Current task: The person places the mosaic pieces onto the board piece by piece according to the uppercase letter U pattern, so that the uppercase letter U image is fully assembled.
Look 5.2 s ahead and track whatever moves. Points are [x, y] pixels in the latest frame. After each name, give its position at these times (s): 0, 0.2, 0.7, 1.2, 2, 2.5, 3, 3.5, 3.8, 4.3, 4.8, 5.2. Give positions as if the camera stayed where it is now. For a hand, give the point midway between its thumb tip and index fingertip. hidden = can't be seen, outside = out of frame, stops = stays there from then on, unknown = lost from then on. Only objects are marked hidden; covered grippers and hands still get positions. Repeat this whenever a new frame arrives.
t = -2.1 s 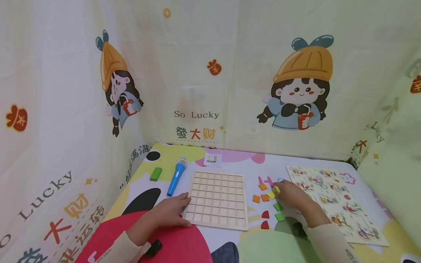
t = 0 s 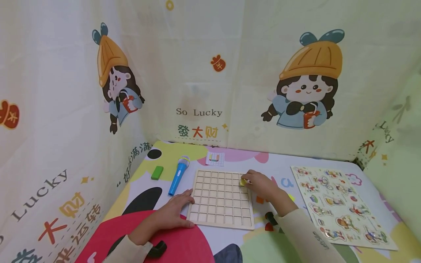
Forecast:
yellow square mosaic tile: [243, 182] [236, 182] [223, 182] [213, 182] [207, 179] stops
right hand: [243, 184] [237, 184] [222, 184] [213, 184] [207, 181] [206, 181] [206, 182] [214, 184] [225, 186] [237, 187] [251, 190] [261, 193]

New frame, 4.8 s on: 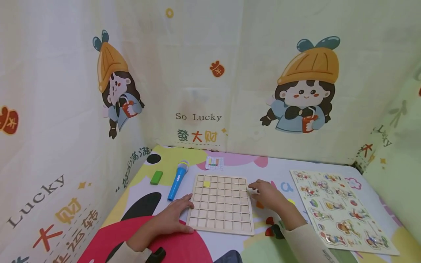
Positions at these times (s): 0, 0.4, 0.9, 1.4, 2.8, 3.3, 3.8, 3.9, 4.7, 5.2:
yellow square mosaic tile: hidden hidden hidden [275, 200] [272, 194] [260, 194] [243, 193] [241, 193] [223, 192] [214, 191]
right hand: [250, 194] [260, 197] [269, 200] [273, 202] [272, 199] [259, 198] [242, 197] [240, 197] [223, 196] [212, 195]

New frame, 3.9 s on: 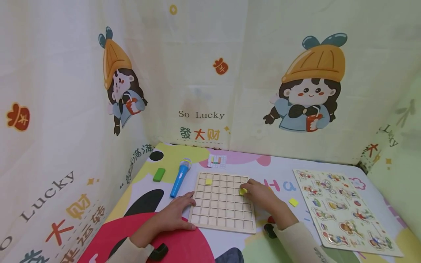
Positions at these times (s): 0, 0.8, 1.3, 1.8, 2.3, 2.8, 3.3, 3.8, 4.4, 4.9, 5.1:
yellow square mosaic tile: [243, 191] [225, 190] [216, 189] [211, 188] stops
right hand: [242, 195] [225, 195] [215, 193] [209, 190] [206, 191] [206, 190] [207, 190] [212, 190] [240, 196] [269, 198] [279, 200]

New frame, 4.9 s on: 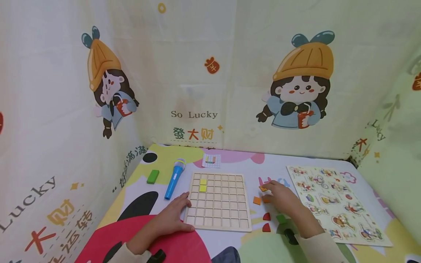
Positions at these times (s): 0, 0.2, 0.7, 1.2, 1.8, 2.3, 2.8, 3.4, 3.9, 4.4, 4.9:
yellow square mosaic tile: [288, 198] [288, 197] [288, 197] [288, 199] [287, 198] [285, 197] [268, 192] [242, 192] [228, 193] [218, 196] [209, 196]
right hand: [264, 195] [274, 198] [285, 201] [290, 202] [288, 202] [285, 201] [268, 197] [243, 196] [227, 197] [218, 200] [207, 199]

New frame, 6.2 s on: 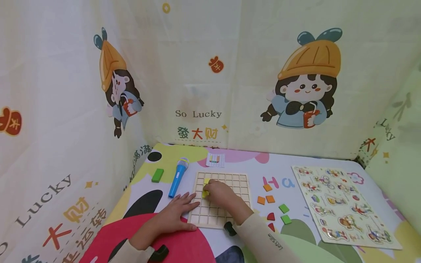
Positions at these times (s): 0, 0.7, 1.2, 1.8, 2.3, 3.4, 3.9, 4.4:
red quarter-circle mosaic tile: [270, 217] [270, 217] [270, 217] [270, 217] [270, 217] [266, 211] [264, 208] [254, 205]
right hand: [204, 196] [205, 197] [221, 200] [248, 207] [264, 211] [266, 218] [264, 213] [252, 211]

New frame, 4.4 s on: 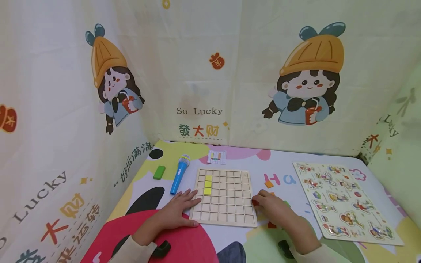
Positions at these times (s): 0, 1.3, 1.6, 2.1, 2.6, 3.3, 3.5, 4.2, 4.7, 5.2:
red quarter-circle mosaic tile: [255, 202] [227, 198] [221, 198] [213, 197] [208, 198] stops
right hand: [254, 208] [225, 204] [219, 204] [211, 203] [205, 204] [202, 203] [203, 202] [214, 203] [235, 203] [258, 206]

